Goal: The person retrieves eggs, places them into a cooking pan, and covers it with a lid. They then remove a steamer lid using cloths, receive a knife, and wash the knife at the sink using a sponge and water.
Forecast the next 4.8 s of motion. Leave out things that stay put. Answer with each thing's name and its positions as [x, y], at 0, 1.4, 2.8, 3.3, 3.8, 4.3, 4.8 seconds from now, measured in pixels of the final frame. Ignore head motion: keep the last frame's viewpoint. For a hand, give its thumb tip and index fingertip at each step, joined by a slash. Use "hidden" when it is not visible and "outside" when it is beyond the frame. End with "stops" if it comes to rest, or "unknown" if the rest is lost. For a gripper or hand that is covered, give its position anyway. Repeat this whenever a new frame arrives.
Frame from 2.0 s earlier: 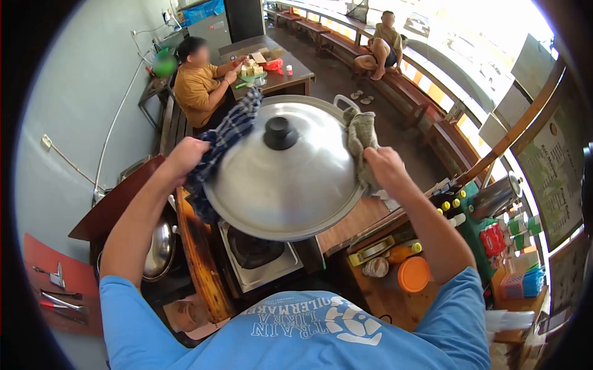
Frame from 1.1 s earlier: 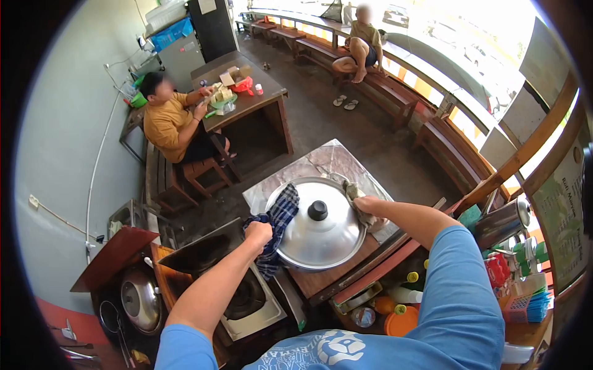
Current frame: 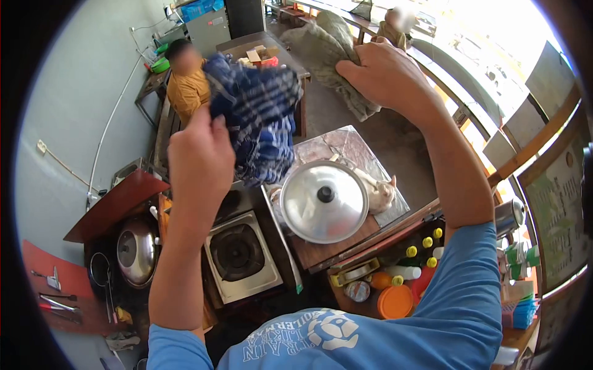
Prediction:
blue plaid cloth: [255, 116] [176, 353] [197, 355] [157, 363] [150, 313] [145, 323] [144, 324]
grey-green cloth: [332, 57] [173, 352] [170, 363] [140, 360] hidden hidden hidden
left hand: [224, 130]/[220, 129] outside outside/[159, 366] [137, 369]/[132, 364] [143, 322]/[132, 319] [143, 336]/[130, 333] outside
right hand: [341, 74]/[358, 77] [176, 369]/[166, 356] outside/[166, 366] [137, 314]/[138, 313] [150, 260]/[149, 262] [163, 149]/[168, 139] [173, 121]/[175, 106]

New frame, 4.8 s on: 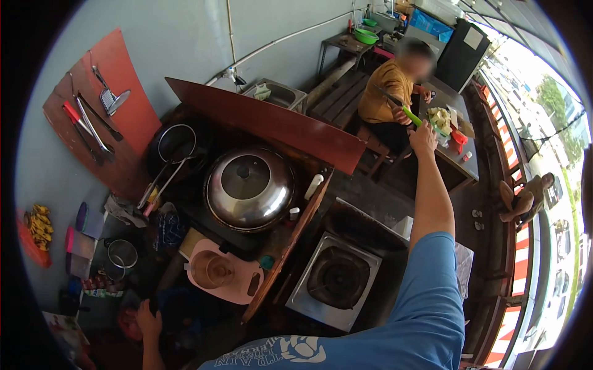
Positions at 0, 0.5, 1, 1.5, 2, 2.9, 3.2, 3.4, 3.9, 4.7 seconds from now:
green-handled knife: [401, 107] [407, 110] [417, 79] [52, 282] hidden hidden hidden hidden hidden hidden
left hand: [158, 314]/[146, 300] [168, 354]/[160, 347] outside/[183, 367] outside outside unknown
right hand: [413, 132]/[425, 122] [419, 127]/[424, 129] [416, 113]/[411, 116] unknown

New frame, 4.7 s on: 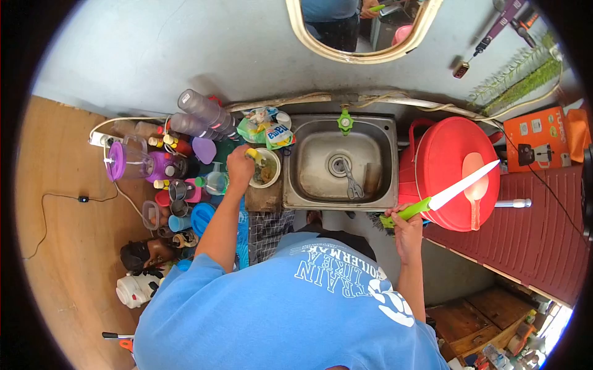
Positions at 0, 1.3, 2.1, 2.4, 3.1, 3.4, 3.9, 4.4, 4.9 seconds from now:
green-handled knife: [437, 200] [448, 220] [435, 217] [434, 216] [425, 194] [393, 164] [353, 138] [335, 130] [324, 128]
yellow and green sponge: [255, 154] [298, 123] [298, 126] [299, 125] [308, 138] [352, 149] [356, 144] [337, 123] [323, 110]
left hand: [249, 156]/[251, 148] [285, 116]/[293, 112] [283, 115]/[290, 116] [281, 114]/[291, 115] [298, 128]/[299, 126] [349, 144]/[346, 141] [351, 142]/[355, 143] [331, 123]/[336, 125] [322, 115]/[324, 119]
right hand: [394, 213]/[401, 208] [402, 235]/[410, 230] [390, 234]/[397, 227] [389, 232]/[397, 226] [379, 218]/[387, 210] [360, 206]/[365, 198] [344, 197]/[345, 192] [338, 181]/[337, 178] [332, 180]/[331, 179]

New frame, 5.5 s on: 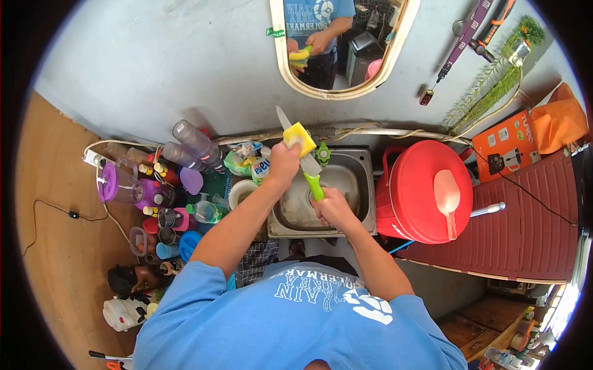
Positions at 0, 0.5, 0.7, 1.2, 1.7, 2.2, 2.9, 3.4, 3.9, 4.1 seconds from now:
green-handled knife: [305, 159] [309, 162] [310, 162] [313, 158] [318, 157] [319, 159] [325, 160] [332, 163] [332, 167] [338, 164]
yellow and green sponge: [298, 139] [295, 134] [298, 136] [303, 132] [310, 135] [301, 117] [303, 116] [326, 145] [302, 110] [333, 152]
left hand: [293, 137]/[296, 140] [299, 141]/[301, 148] [298, 138]/[299, 144] [306, 141]/[307, 147] [310, 138]/[311, 141] [308, 123]/[310, 129] [309, 121]/[312, 126] [320, 139]/[320, 146] [306, 116]/[308, 122] [331, 149]/[331, 151]
right hand: [318, 204]/[315, 204] [322, 205]/[320, 206] [323, 206]/[322, 207] [324, 203]/[322, 203] [328, 203]/[327, 205] [332, 205]/[330, 208] [338, 209]/[337, 211] [340, 212]/[338, 211] [343, 216]/[342, 218] [344, 212]/[343, 215]

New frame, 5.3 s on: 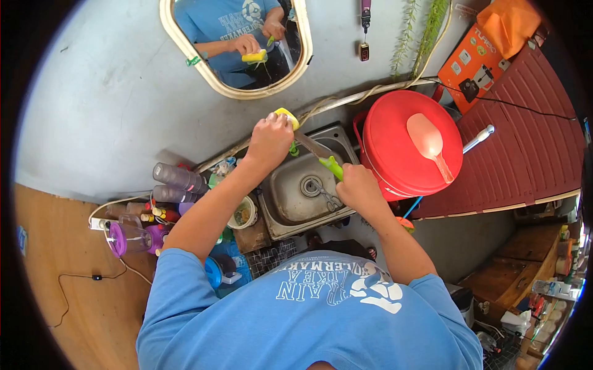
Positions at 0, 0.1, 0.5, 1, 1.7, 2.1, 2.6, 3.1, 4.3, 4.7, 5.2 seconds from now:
green-handled knife: [317, 150] [319, 150] [321, 148] [322, 151] [323, 155] [322, 152] [331, 141] [336, 137] [347, 149] [349, 148] [327, 132]
yellow and green sponge: [286, 119] [292, 121] [309, 129] [326, 138] [298, 129] [268, 110] [322, 114] [336, 110] [336, 110] [321, 104] [330, 152]
left hand: [283, 134]/[283, 125] [288, 137]/[289, 127] [308, 148]/[310, 134] [324, 157]/[329, 143] [292, 143]/[302, 131] [266, 123]/[271, 112] [311, 124]/[310, 112] [325, 119]/[330, 109] [329, 120]/[335, 114] [313, 113]/[314, 108] [335, 154]/[334, 155]

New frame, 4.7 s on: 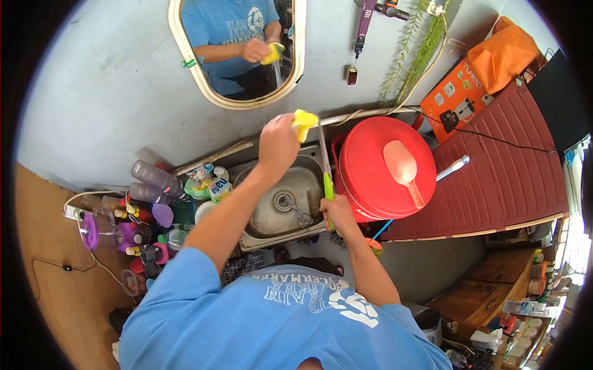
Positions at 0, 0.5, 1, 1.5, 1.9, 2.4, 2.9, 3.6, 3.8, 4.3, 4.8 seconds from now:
green-handled knife: [326, 168] [306, 152] [311, 141] [314, 136] [311, 136] [297, 136] [301, 128] [283, 136] [283, 136] [283, 133] [282, 141]
yellow and green sponge: [304, 124] [307, 171] [310, 166] [306, 164] [306, 161] [300, 161] [302, 159] [267, 107] [264, 105] [277, 122] [246, 90]
left hand: [296, 132]/[297, 128] [311, 173]/[311, 174] [316, 165]/[315, 174] [315, 167]/[299, 176] [312, 172]/[295, 168] [300, 161]/[296, 162] [304, 159]/[301, 160] [276, 111]/[276, 121] [274, 108]/[270, 117] [278, 119]/[272, 128] [249, 90]/[247, 99]
right hand: [321, 206]/[324, 209] [308, 199]/[313, 191] [299, 189]/[297, 182] [287, 182]/[291, 179] [291, 179]/[292, 176] [296, 191]/[312, 179] [298, 179]/[311, 172] [298, 188]/[313, 170] [300, 186]/[313, 173] [304, 184]/[316, 171] [303, 189]/[318, 172]

